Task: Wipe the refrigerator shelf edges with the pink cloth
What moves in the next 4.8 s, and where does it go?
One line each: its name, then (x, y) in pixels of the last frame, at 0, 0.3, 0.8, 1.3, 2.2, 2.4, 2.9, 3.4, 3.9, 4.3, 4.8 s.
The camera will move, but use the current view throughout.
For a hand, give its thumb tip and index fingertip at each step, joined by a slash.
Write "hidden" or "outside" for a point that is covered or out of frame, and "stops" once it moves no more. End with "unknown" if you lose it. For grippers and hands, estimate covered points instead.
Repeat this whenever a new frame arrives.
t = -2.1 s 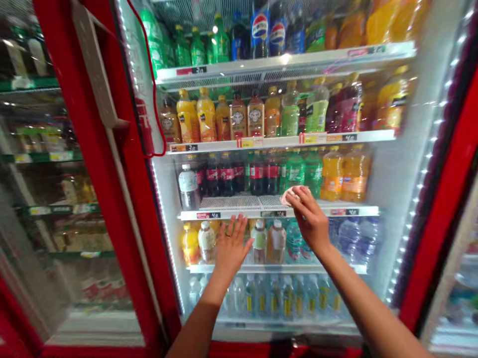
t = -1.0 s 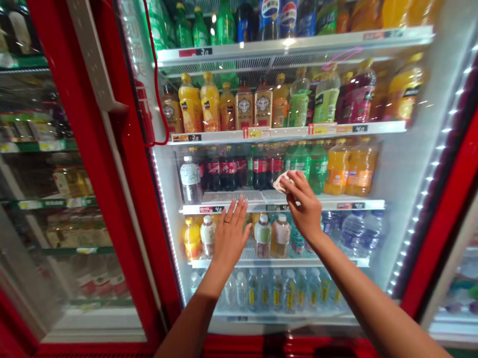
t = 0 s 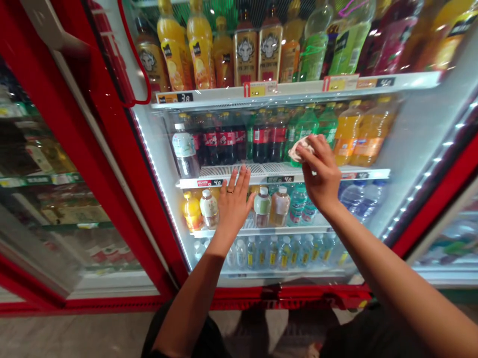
pale pink cloth: (300, 150) (281, 150) (278, 148) (275, 144) (256, 159) (255, 149) (243, 153) (237, 148) (235, 153) (238, 153) (232, 153)
left hand: (251, 193)/(248, 170) (251, 194)/(248, 170) (246, 194)/(246, 173) (236, 197)/(235, 177) (230, 197)/(226, 176) (231, 197)/(226, 177) (230, 198)/(226, 177) (230, 199)/(227, 177) (230, 198)/(227, 177) (228, 199)/(227, 178) (224, 198)/(223, 178)
right hand: (303, 162)/(296, 146) (285, 159)/(272, 147) (285, 155)/(283, 132) (281, 155)/(267, 142) (266, 173)/(253, 159) (265, 165)/(256, 146) (255, 168)/(243, 151) (250, 163)/(235, 146) (249, 167)/(233, 151) (251, 168)/(236, 152) (247, 167)/(229, 152)

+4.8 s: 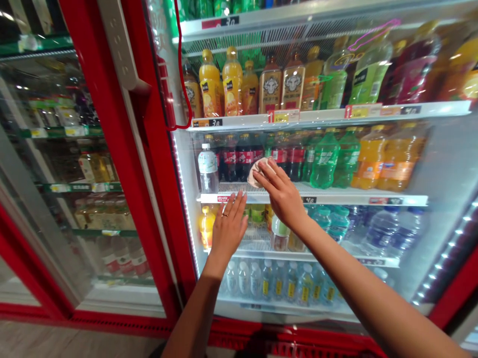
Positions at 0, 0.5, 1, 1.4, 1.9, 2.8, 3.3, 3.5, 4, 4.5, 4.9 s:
pale pink cloth: (258, 172) (262, 168) (253, 166) (255, 173) (247, 182) (223, 189) (213, 192) (216, 185) (210, 178) (197, 185) (198, 181)
left hand: (244, 216)/(246, 196) (242, 216)/(243, 196) (239, 215)/(239, 194) (233, 214)/(233, 194) (224, 211)/(221, 191) (213, 212)/(205, 191) (203, 211)/(194, 190) (202, 212)/(192, 191) (191, 211)/(178, 192) (187, 212)/(173, 193) (196, 199)/(197, 185)
right hand: (270, 186)/(258, 171) (273, 183)/(263, 167) (265, 182)/(251, 165) (272, 185)/(253, 170) (260, 193)/(242, 180) (237, 200)/(219, 187) (226, 204)/(206, 192) (230, 196)/(211, 181) (218, 192)/(197, 178) (207, 193)/(186, 186) (207, 187)/(193, 174)

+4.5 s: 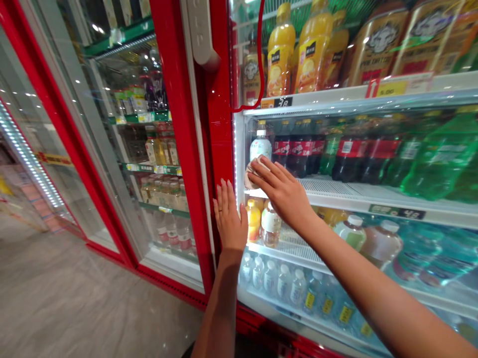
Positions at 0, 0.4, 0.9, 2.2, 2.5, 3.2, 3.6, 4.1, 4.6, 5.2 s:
pale pink cloth: (253, 175) (257, 171) (253, 175) (233, 182) (225, 176) (242, 178) (246, 184) (251, 188) (265, 184) (274, 188)
left hand: (237, 203)/(227, 182) (254, 191)/(256, 175) (240, 182)/(251, 168) (241, 194)/(242, 177) (232, 188)/(231, 168) (248, 192)/(250, 169) (256, 196)/(252, 176) (258, 199)/(259, 182) (265, 204)/(275, 180) (269, 202)/(280, 185)
right hand: (264, 186)/(242, 175) (265, 179)/(253, 163) (288, 191)/(273, 176) (285, 202)/(259, 195) (287, 211)/(265, 203) (327, 222)/(327, 201) (332, 235)/(335, 212) (344, 242)/(345, 221) (333, 230)/(338, 207) (331, 237)/(336, 213)

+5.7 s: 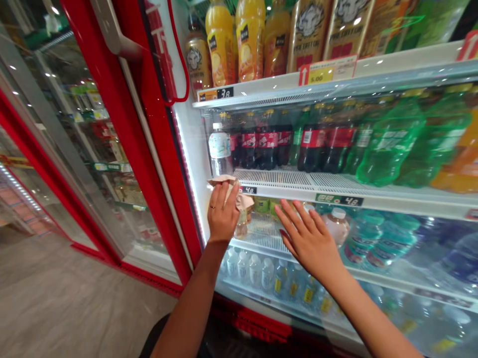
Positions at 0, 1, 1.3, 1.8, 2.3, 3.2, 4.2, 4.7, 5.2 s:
pale pink cloth: (228, 187) (249, 188) (235, 185) (248, 186) (257, 188) (271, 189) (290, 191) (314, 194) (347, 196)
left hand: (230, 204)/(236, 185) (247, 204)/(259, 190) (240, 201)/(245, 183) (247, 202)/(258, 188) (257, 205)/(270, 191) (269, 207)/(287, 192) (280, 212)/(309, 192) (305, 215)/(337, 193) (332, 217)/(370, 200)
right hand: (279, 230)/(277, 207) (281, 234)/(278, 212) (284, 237)/(282, 216) (303, 236)/(308, 212) (314, 239)/(320, 215) (313, 240)/(319, 216) (354, 247)/(377, 222) (369, 250)/(399, 225) (375, 246)/(407, 220)

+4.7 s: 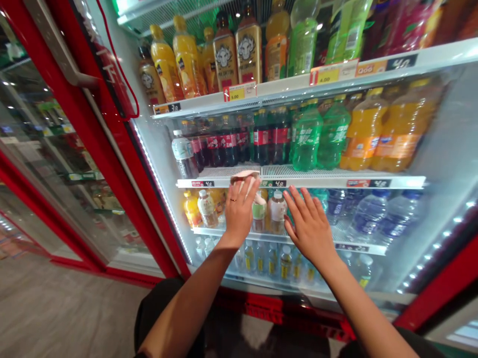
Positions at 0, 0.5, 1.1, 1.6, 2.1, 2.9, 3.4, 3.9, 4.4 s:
pale pink cloth: (246, 180) (269, 179) (275, 178) (282, 173) (284, 176) (289, 175) (314, 182) (323, 185) (339, 187)
left hand: (245, 197)/(258, 177) (262, 196)/(280, 180) (269, 197)/(287, 182) (276, 193)/(294, 177) (276, 196)/(297, 182) (285, 194)/(306, 175) (305, 201)/(327, 187) (311, 201)/(336, 196) (325, 203)/(350, 200)
right hand: (285, 216)/(286, 194) (289, 212)/(292, 190) (294, 210)/(300, 188) (297, 210)/(306, 186) (302, 206)/(316, 183) (336, 214)/(351, 190) (350, 212)/(373, 188) (353, 215)/(377, 191) (357, 216)/(383, 191)

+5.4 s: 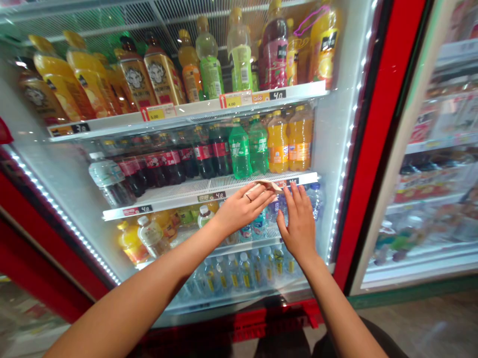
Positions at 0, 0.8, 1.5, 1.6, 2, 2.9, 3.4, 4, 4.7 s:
pale pink cloth: (267, 187) (279, 178) (278, 176) (275, 169) (278, 174) (304, 165) (311, 163) (332, 170) (346, 172)
left hand: (259, 205)/(277, 198) (270, 196)/(287, 187) (271, 196)/(287, 183) (271, 190)/(286, 175) (272, 193)/(289, 179) (297, 189)/(318, 173) (303, 187)/(323, 172) (319, 189)/(341, 179) (337, 187)/(354, 179)
right hand: (281, 210)/(288, 187) (295, 208)/(307, 186) (300, 209)/(312, 186) (300, 210)/(311, 187) (301, 208)/(313, 186) (316, 208)/(332, 184) unknown

